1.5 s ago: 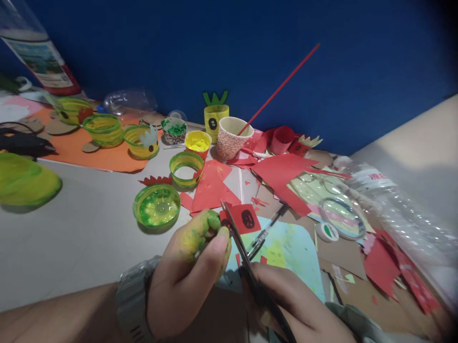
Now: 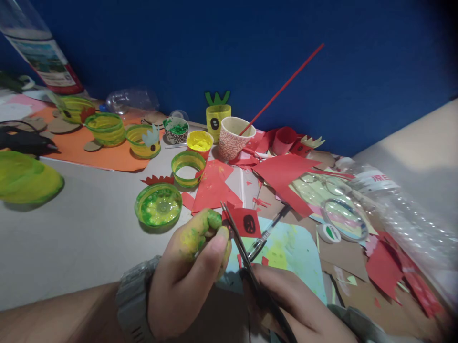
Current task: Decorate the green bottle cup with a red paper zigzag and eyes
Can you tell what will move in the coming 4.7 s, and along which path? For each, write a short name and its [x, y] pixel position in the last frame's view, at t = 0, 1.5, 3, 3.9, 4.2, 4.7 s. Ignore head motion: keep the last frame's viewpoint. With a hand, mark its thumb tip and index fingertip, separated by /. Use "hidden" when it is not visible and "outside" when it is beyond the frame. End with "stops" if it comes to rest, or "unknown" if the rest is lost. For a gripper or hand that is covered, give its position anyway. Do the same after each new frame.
small red paper with drawn black eyes: [245, 223] [250, 225] [249, 231] [249, 234] stops
left hand: [223, 228]/[218, 260] [238, 237]/[229, 256] [230, 228]/[225, 258] [225, 229]/[222, 255] [230, 226]/[221, 256] [232, 232]/[227, 257]
right hand: [251, 295]/[257, 320] [248, 295]/[260, 325] [255, 291]/[257, 322] [250, 289]/[257, 323] [249, 288]/[255, 317] [250, 289]/[253, 310]

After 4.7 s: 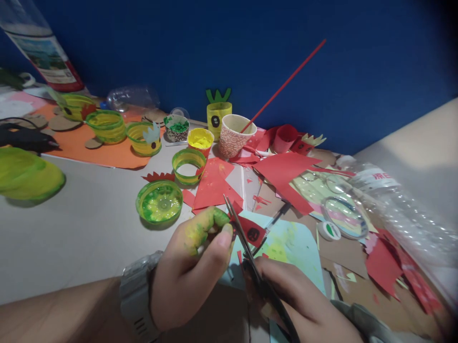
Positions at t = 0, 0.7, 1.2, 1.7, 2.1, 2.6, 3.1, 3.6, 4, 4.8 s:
left hand: [233, 228]/[227, 252] [229, 227]/[226, 250] [230, 225]/[224, 250] [229, 225]/[225, 248] [228, 225]/[225, 251] [227, 225]/[223, 251] [224, 225]/[218, 238] [224, 225]/[221, 242] [225, 224]/[221, 249] [228, 225]/[228, 242]
right hand: [250, 284]/[253, 304] [252, 286]/[257, 312] [256, 288]/[263, 305] [256, 288]/[262, 310] [253, 292]/[261, 312] [253, 281]/[263, 303] [254, 282]/[261, 308] [252, 279]/[268, 307] [255, 278]/[259, 307] [252, 277]/[256, 306]

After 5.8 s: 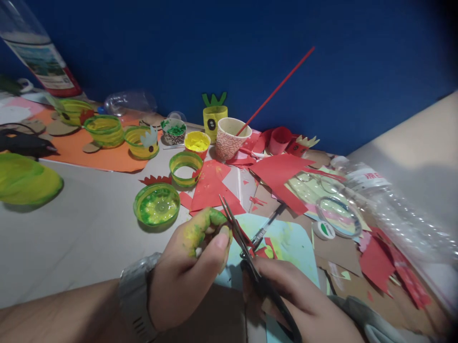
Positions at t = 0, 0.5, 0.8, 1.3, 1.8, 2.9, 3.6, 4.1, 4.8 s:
left hand: [223, 229]/[222, 245] [224, 230]/[224, 252] [226, 228]/[227, 253] [224, 228]/[224, 253] [222, 225]/[220, 253] [225, 230]/[227, 248] [224, 228]/[224, 242] [224, 226]/[220, 240] [226, 230]/[231, 241]
right hand: [247, 281]/[252, 310] [249, 285]/[253, 304] [249, 285]/[256, 306] [247, 286]/[254, 305] [244, 288]/[255, 306] [253, 291]/[248, 300] [244, 277]/[264, 302] [246, 281]/[263, 303] [249, 284]/[255, 310]

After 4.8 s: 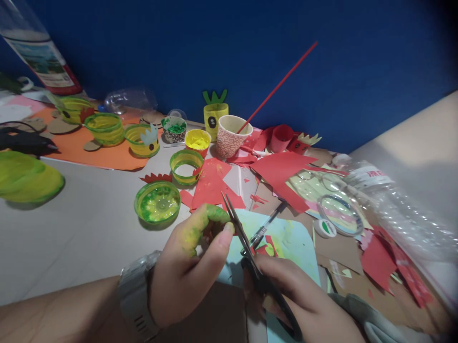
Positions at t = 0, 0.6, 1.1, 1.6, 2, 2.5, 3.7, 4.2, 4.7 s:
black-handled scissors: [249, 256] [249, 259] [248, 258] [248, 257] [248, 257] [247, 258] [251, 255] [268, 235] [297, 236]
small red paper with drawn black eyes: hidden hidden hidden hidden hidden hidden [230, 229] [237, 236] [244, 244]
small black paper eye cutout: hidden hidden hidden hidden hidden hidden hidden [235, 226] [255, 253]
left hand: [226, 227]/[232, 238] [224, 227]/[227, 240] [224, 226]/[227, 240] [221, 222]/[222, 237] [223, 220]/[225, 237] [222, 219]/[220, 240] [223, 220]/[218, 235] [232, 228]/[233, 241] [244, 256]/[247, 264]
right hand: [249, 281]/[256, 306] [251, 287]/[258, 313] [246, 279]/[260, 303] [247, 282]/[260, 303] [248, 284]/[257, 305] [244, 282]/[256, 308] [257, 277]/[270, 297] [256, 263]/[266, 272] [258, 259]/[261, 254]

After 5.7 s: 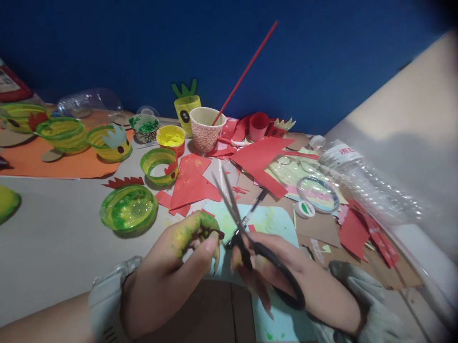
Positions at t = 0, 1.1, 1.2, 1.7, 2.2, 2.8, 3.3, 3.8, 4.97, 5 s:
black-handled scissors: [243, 232] [232, 248] [232, 249] [231, 248] [231, 247] [231, 246] [231, 247] [231, 247] [249, 205] [249, 205]
small black paper eye cutout: [220, 234] [213, 226] [214, 226] [215, 226] [213, 224] [214, 224] [213, 225] [213, 223] [215, 219] [215, 220]
left hand: [213, 233]/[216, 254] [206, 225]/[210, 238] [207, 228]/[212, 239] [209, 230]/[214, 242] [206, 227]/[209, 237] [208, 225]/[211, 238] [209, 223]/[212, 239] [208, 225]/[210, 241] [212, 220]/[215, 233] [212, 220]/[215, 233]
right hand: [235, 257]/[243, 273] [241, 282]/[251, 283] [241, 282]/[249, 284] [240, 281]/[248, 286] [242, 282]/[251, 284] [239, 286]/[247, 284] [240, 287]/[248, 286] [234, 284]/[250, 285] [262, 216]/[261, 206] [263, 215]/[261, 205]

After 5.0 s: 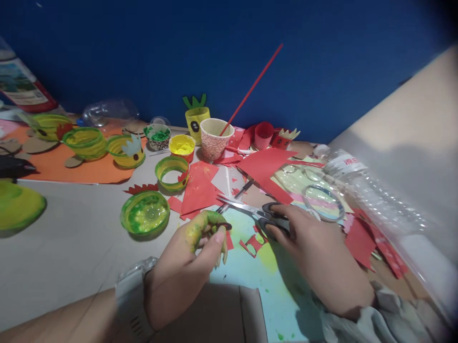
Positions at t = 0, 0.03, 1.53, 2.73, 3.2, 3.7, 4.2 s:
small black paper eye cutout: [226, 226] [227, 227] [241, 239] [240, 242] [243, 240] [244, 230] [240, 232]
left hand: [223, 226]/[226, 239] [224, 227]/[227, 239] [236, 245]/[231, 259] [236, 244]/[233, 256] [236, 242]/[233, 254] outside/[263, 337] outside
right hand: [270, 223]/[268, 213] [271, 223]/[268, 212] [253, 239]/[251, 240] [246, 242]/[246, 245] [248, 237]/[251, 244] [247, 230]/[249, 232] [246, 235]/[246, 233]

